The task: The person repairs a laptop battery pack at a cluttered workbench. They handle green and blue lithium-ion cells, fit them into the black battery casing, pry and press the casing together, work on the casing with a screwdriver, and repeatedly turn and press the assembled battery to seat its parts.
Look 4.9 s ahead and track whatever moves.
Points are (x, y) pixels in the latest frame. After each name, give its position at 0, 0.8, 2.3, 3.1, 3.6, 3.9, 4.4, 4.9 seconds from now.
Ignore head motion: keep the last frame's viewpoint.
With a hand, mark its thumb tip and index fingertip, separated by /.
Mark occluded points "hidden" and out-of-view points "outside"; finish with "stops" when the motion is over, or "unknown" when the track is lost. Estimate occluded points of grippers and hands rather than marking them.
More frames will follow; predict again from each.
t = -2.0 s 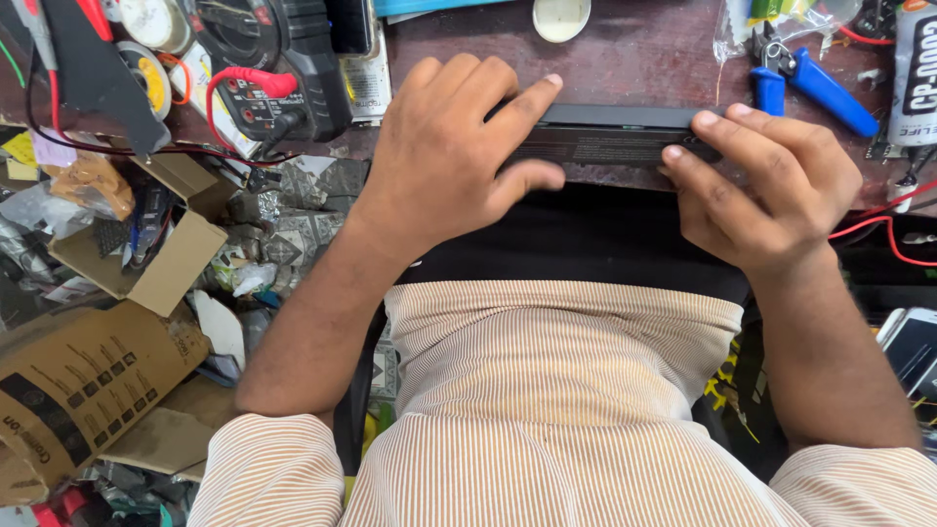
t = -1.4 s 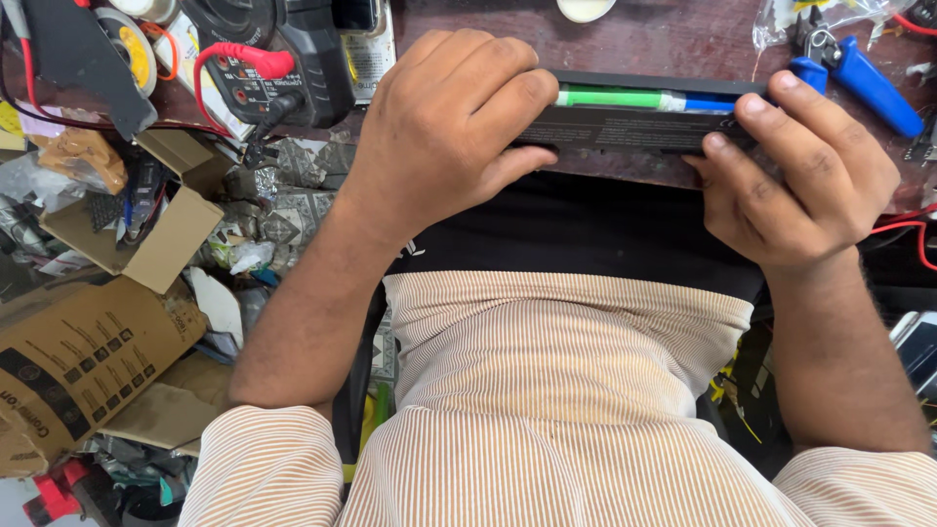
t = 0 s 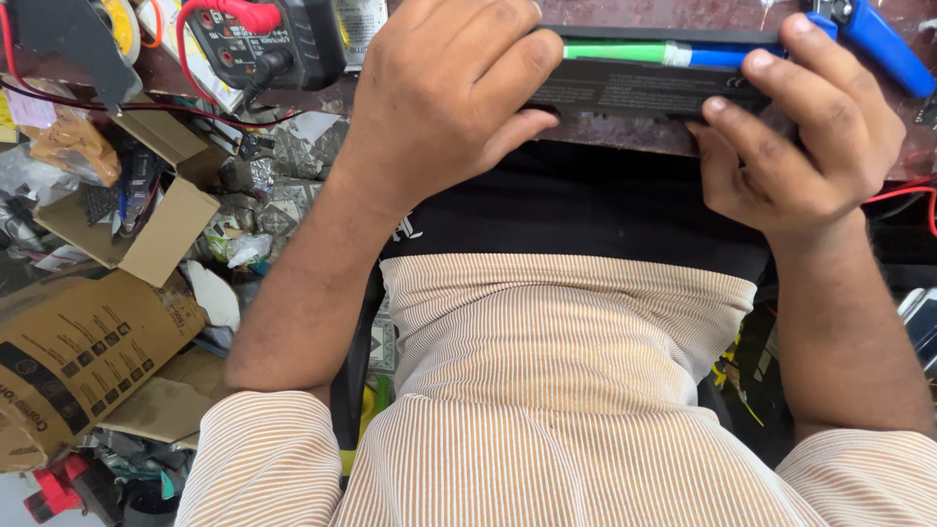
black laptop battery pack: (615, 73) (611, 73) (606, 71) (610, 63) (610, 50) (626, 46) (640, 70) (680, 213)
left hand: (538, 123)/(535, 60) (539, 121)/(533, 57) (542, 126)/(538, 52) (560, 121)/(544, 25) (584, 106)/outside (601, 80)/(583, 8) (604, 94)/(607, 31) (633, 254)/(668, 173)
right hand: (699, 113)/(711, 104) (701, 118)/(713, 97) (704, 104)/(714, 73) (698, 97)/(703, 36) (689, 93)/(687, 22) (678, 93)/(685, 20) (686, 76)/(730, 34) (745, 172)/(789, 99)

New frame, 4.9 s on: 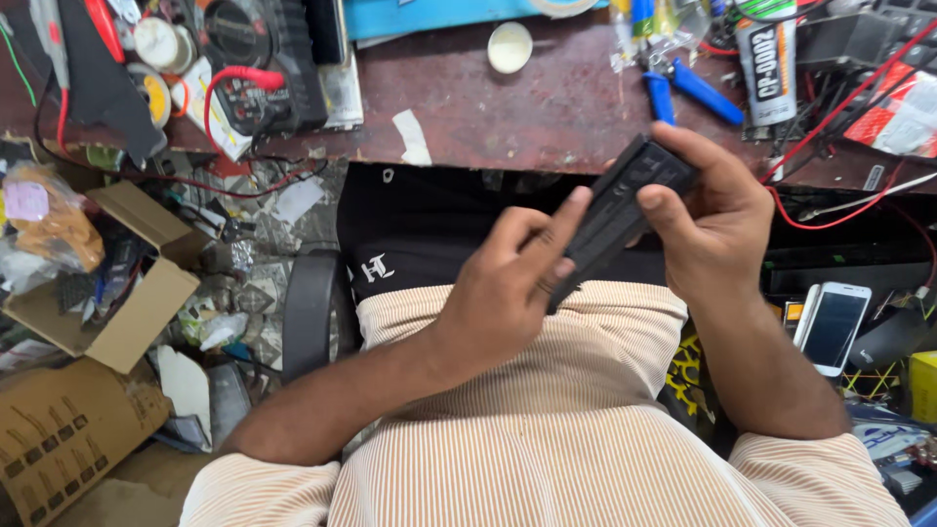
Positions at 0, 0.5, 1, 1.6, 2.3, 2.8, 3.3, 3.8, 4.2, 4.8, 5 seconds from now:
black laptop battery pack: (603, 227) (622, 279) (631, 301) (623, 331) (629, 349) (629, 359) (615, 314) (566, 298) (556, 275) (529, 277) (498, 224)
left hand: (572, 265)/(584, 192) (586, 326)/(601, 258) (578, 350)/(599, 284) (596, 374)/(598, 295) (599, 377)/(614, 303) (600, 375)/(610, 326) (589, 318)/(583, 289) (557, 298)/(563, 269) (553, 286)/(548, 249) (506, 245)/(502, 229) (448, 189)/(447, 172)
right hand: (645, 190)/(665, 138) (660, 283)/(702, 244) (664, 331)/(680, 282) (646, 364)/(642, 333) (636, 393)/(643, 356) (621, 381)/(652, 323) (623, 356)/(697, 234) (561, 340)/(629, 233) (570, 293)/(577, 250) (517, 264)/(525, 224) (505, 274)/(539, 192)

